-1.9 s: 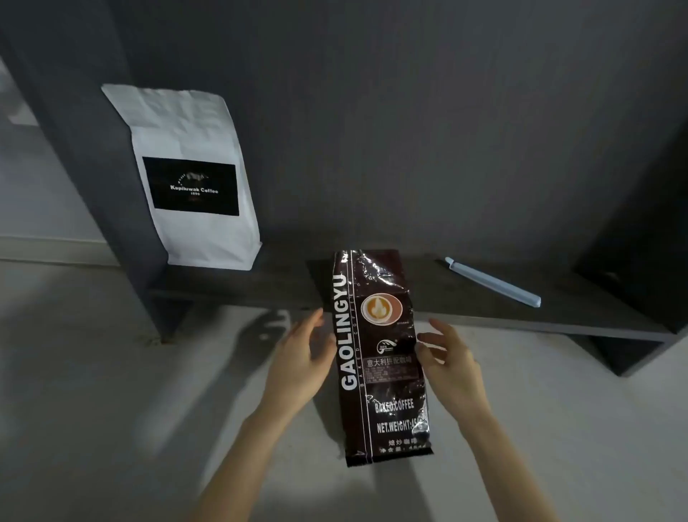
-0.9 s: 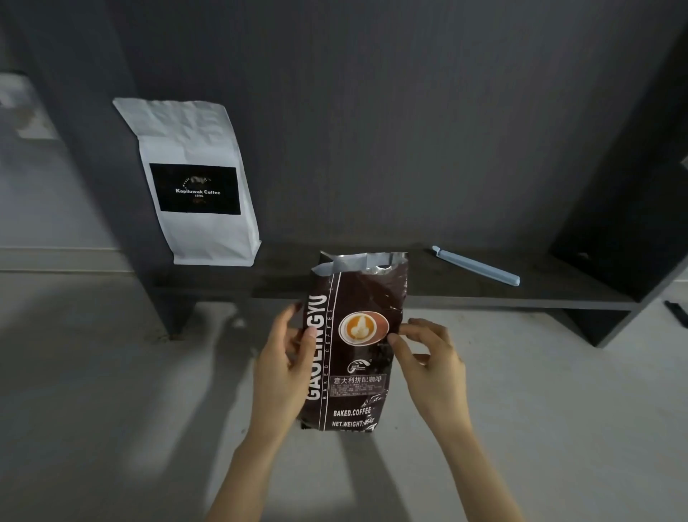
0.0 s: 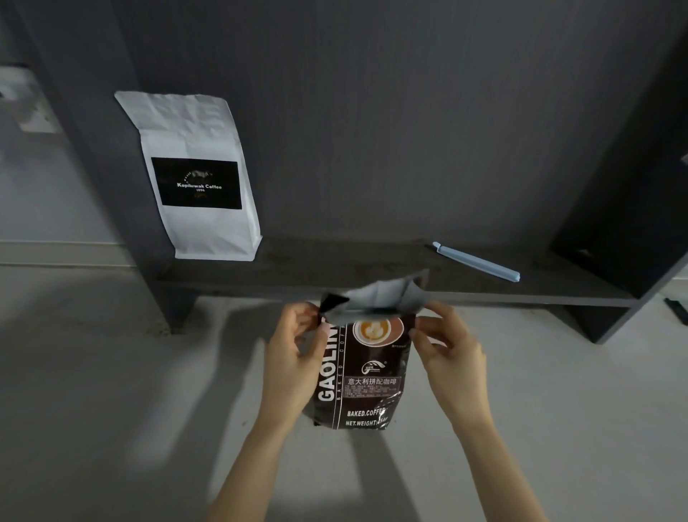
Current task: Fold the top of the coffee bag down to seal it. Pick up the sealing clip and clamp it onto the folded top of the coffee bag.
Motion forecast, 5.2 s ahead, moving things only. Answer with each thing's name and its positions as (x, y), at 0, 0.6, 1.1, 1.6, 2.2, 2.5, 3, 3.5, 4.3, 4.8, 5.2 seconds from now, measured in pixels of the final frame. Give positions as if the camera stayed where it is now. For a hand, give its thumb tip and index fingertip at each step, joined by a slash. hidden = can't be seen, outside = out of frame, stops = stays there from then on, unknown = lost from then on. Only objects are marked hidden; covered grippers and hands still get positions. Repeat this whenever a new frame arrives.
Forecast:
dark brown coffee bag: (364, 355) (362, 366) (362, 367) (363, 371) (368, 364) (366, 367) (379, 331) (382, 321) (381, 312) stops
left hand: (324, 323)/(326, 312) (312, 316)/(330, 318) (332, 342)/(331, 293) (330, 336)/(328, 327) (333, 339)/(335, 320) (331, 340)/(332, 327) (347, 302)/(339, 288) (349, 295)/(342, 282) (353, 284)/(349, 270) stops
right hand: (413, 328)/(413, 305) (428, 320)/(408, 321) (400, 351)/(404, 308) (402, 342)/(402, 332) (405, 337)/(407, 325) (406, 340)/(405, 337) (421, 309)/(420, 304) (419, 306)/(418, 298) (440, 276)/(438, 268) (492, 271)/(486, 259) (488, 275)/(481, 264)

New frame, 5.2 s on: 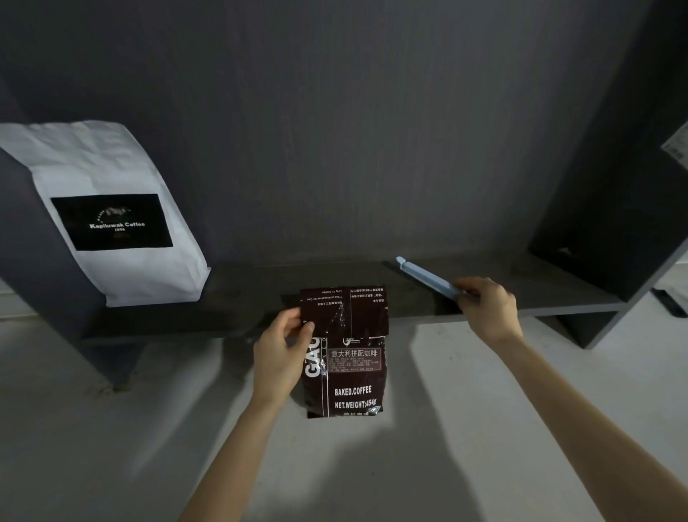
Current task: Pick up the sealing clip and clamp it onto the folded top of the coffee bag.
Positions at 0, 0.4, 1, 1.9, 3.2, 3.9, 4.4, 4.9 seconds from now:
dark brown coffee bag: (345, 352) (344, 357) (344, 357) (344, 357) (344, 357) (343, 353) (347, 362) (347, 371)
light blue sealing clip: (439, 284) (401, 275) (342, 387) (324, 396) (316, 405) (415, 271) (396, 296) (354, 328)
left hand: (310, 321)/(304, 305) (300, 317)/(293, 294) (266, 350)/(291, 355) (248, 365)/(280, 362) (228, 369)/(256, 359) (297, 297)/(293, 282) (315, 340)/(314, 313) (314, 353)/(315, 327)
right hand: (463, 293)/(454, 280) (428, 300)/(421, 279) (369, 403)/(351, 385) (358, 415)/(341, 395) (375, 433)/(360, 426) (465, 302)/(453, 294) (440, 313)/(429, 307) (400, 332)/(394, 317)

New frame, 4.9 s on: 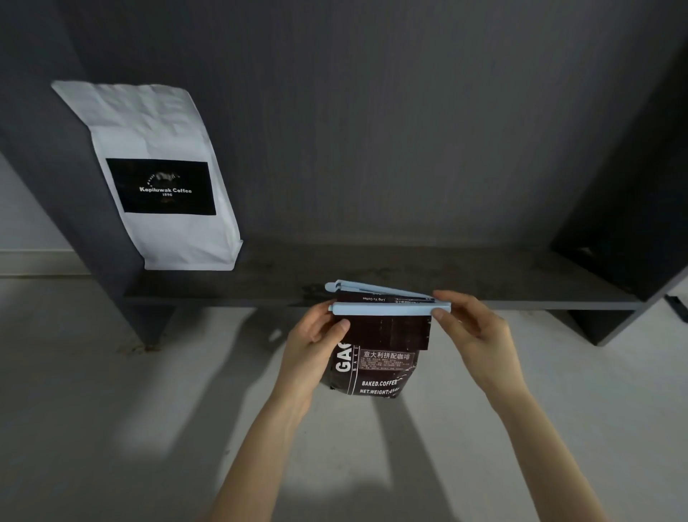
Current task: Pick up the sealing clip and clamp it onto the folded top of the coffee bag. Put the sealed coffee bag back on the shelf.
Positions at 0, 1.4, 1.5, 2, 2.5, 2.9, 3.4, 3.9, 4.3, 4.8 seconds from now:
dark brown coffee bag: (377, 344) (376, 355) (375, 355) (369, 365) (368, 370) (368, 370) (369, 369) (379, 353) (378, 344) (363, 332)
light blue sealing clip: (389, 303) (379, 321) (379, 323) (383, 334) (382, 339) (382, 342) (382, 339) (381, 317) (377, 302) (358, 282)
left hand: (349, 324)/(351, 301) (345, 325)/(342, 303) (345, 325)/(342, 305) (341, 340)/(346, 316) (340, 341)/(347, 326) (343, 343)/(346, 331) (344, 342)/(349, 326) (344, 360)/(339, 323) (343, 379)/(335, 342) (330, 363)/(322, 333)
right hand: (433, 310)/(430, 295) (421, 327)/(420, 301) (401, 323)/(401, 289) (354, 333)/(348, 313) (356, 336)/(348, 316) (359, 336)/(350, 320) (354, 335)/(349, 310) (435, 345)/(456, 313) (407, 371)/(407, 342) (401, 354)/(394, 324)

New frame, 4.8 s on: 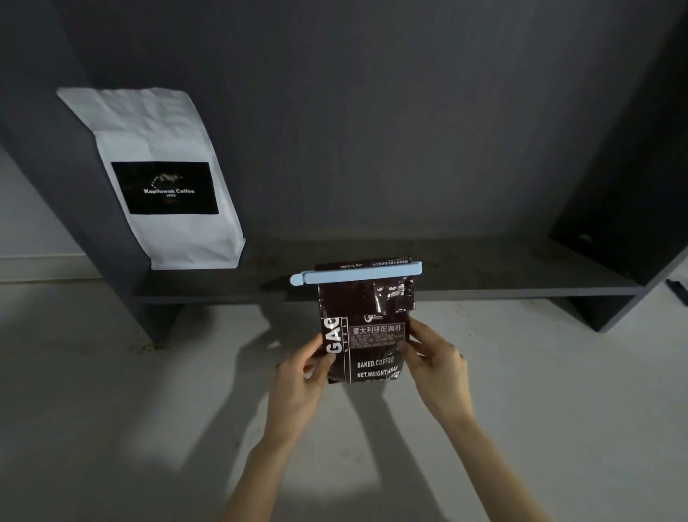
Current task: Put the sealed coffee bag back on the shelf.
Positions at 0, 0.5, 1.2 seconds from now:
dark brown coffee bag: (364, 322) (287, 214) (280, 206)
light blue sealing clip: (358, 273) (279, 149) (270, 150)
left hand: (333, 354)/(325, 325) (249, 241)/(240, 216) (250, 234)/(239, 217)
right hand: (402, 343)/(395, 314) (337, 241)/(326, 216) (313, 251)/(315, 204)

